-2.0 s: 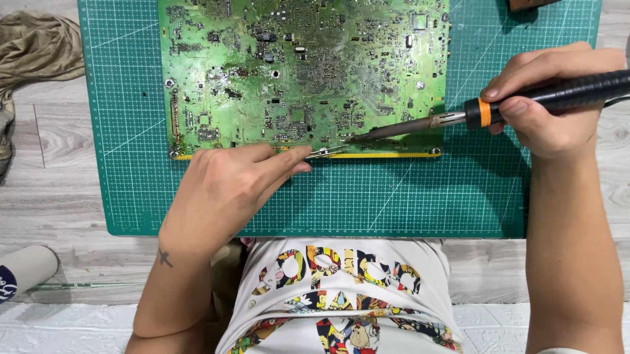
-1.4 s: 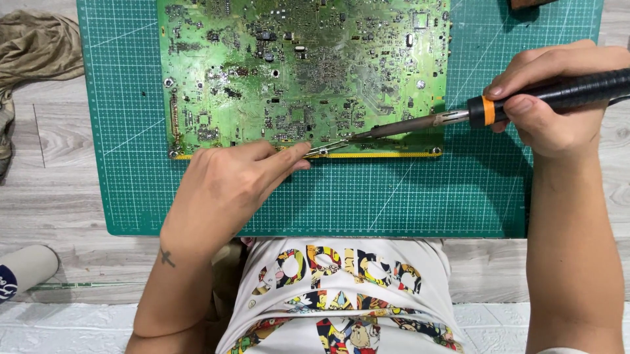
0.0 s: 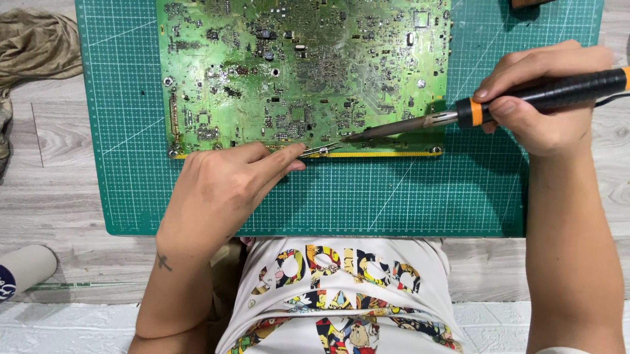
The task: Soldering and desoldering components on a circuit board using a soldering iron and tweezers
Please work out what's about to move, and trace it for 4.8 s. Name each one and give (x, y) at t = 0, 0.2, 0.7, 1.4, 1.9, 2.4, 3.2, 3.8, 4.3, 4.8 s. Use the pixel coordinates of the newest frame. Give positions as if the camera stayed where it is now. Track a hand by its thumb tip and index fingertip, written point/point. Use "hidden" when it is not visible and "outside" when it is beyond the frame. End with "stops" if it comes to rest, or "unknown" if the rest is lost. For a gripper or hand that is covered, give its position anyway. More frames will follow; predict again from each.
black and orange soldering iron: (475, 112) (484, 112) (479, 112) (479, 115) (484, 108) (578, 56) outside outside outside outside
thin metal tweezers: (307, 152) (299, 151) (303, 151) (320, 188) (306, 198) stops
large green circuit board with yellow edges: (304, 65) (304, 65) (304, 65) (304, 65) (307, 62) (307, 59) (288, 19) outside outside (302, 71)
left hand: (292, 160)/(297, 140) (287, 159)/(292, 139) (287, 161)/(295, 140) (314, 191)/(316, 177) (299, 154)/(305, 142) (290, 141)/(299, 138) outside unknown
right hand: (491, 104)/(487, 91) (495, 104)/(493, 92) (493, 106)/(490, 92) (496, 109)/(492, 96) (504, 98)/(497, 82) outside/(601, 36) outside outside outside outside

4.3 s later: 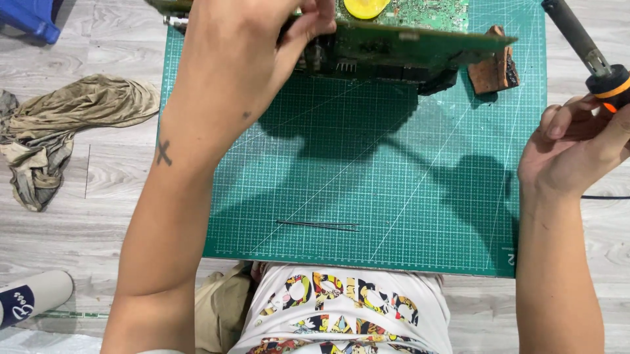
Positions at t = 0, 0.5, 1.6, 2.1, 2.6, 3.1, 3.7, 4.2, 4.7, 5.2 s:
black and orange soldering iron: (612, 88) (607, 108) (507, 216) (530, 235) (519, 233) (517, 234) stops
thin metal tweezers: (317, 225) (317, 225) (317, 225) (316, 221) (338, 227) (344, 223) (347, 222) (348, 220) (355, 226) (361, 221)
large green circuit board with yellow edges: (333, 47) (327, 122) (314, 130) stops
left hand: (325, 18)/(318, 14) (313, 178)/(313, 183) (271, 203)/(282, 206) (313, 230)/(319, 223) (334, 234)/(346, 222) (339, 230)/(347, 222) (344, 227)/(349, 220) (346, 223)/(351, 214) (355, 230)/(359, 217) (350, 234)/(361, 219)
right hand: outside/(597, 95) outside/(589, 114) (535, 241)/(526, 214) (550, 236)/(541, 228) (540, 232)/(529, 224) (536, 231)/(527, 226) (534, 231)/(526, 225) (534, 230)/(526, 224) (532, 234)/(522, 226) (531, 234)/(523, 227)

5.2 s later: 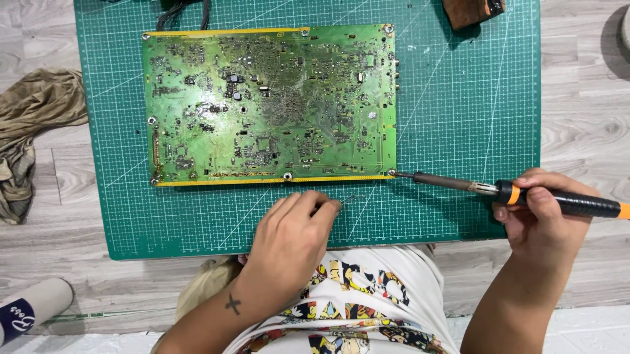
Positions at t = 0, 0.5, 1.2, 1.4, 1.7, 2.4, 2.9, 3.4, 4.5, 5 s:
black and orange soldering iron: (515, 195) (513, 194) (524, 194) (525, 194) (523, 193) (518, 195) (517, 195) (522, 191) (525, 203) (468, 209)
thin metal tweezers: (338, 205) (341, 205) (318, 88) (311, 53) outside outside hidden hidden (338, 220) (302, 242)
large green circuit board with yellow edges: (271, 105) (271, 105) (271, 105) (271, 105) (271, 105) (271, 105) (271, 105) (271, 105) (264, 110) (254, 115)
left hand: (326, 222)/(336, 204) (329, 226)/(340, 204) (323, 210)/(335, 198) (301, 86)/(304, 90) (296, 7)/outside outside outside (308, 156)/(321, 143) (334, 193)/(338, 185) (303, 220)/(306, 211)
right hand: (534, 193)/(525, 185) (533, 191)/(522, 186) (546, 190)/(533, 185) (546, 189)/(535, 185) (546, 189)/(536, 183) (541, 192)/(531, 184) (541, 191)/(531, 185) (548, 186)/(532, 177) (552, 198)/(529, 190) (490, 203)/(476, 194)

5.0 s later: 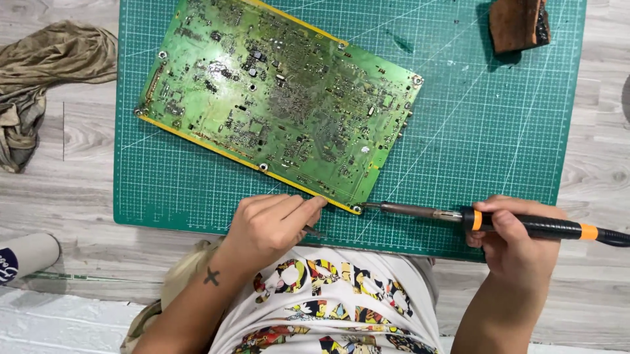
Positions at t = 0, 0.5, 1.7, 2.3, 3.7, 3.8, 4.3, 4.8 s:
thin metal tweezers: (308, 230) (310, 225) (321, 203) stops

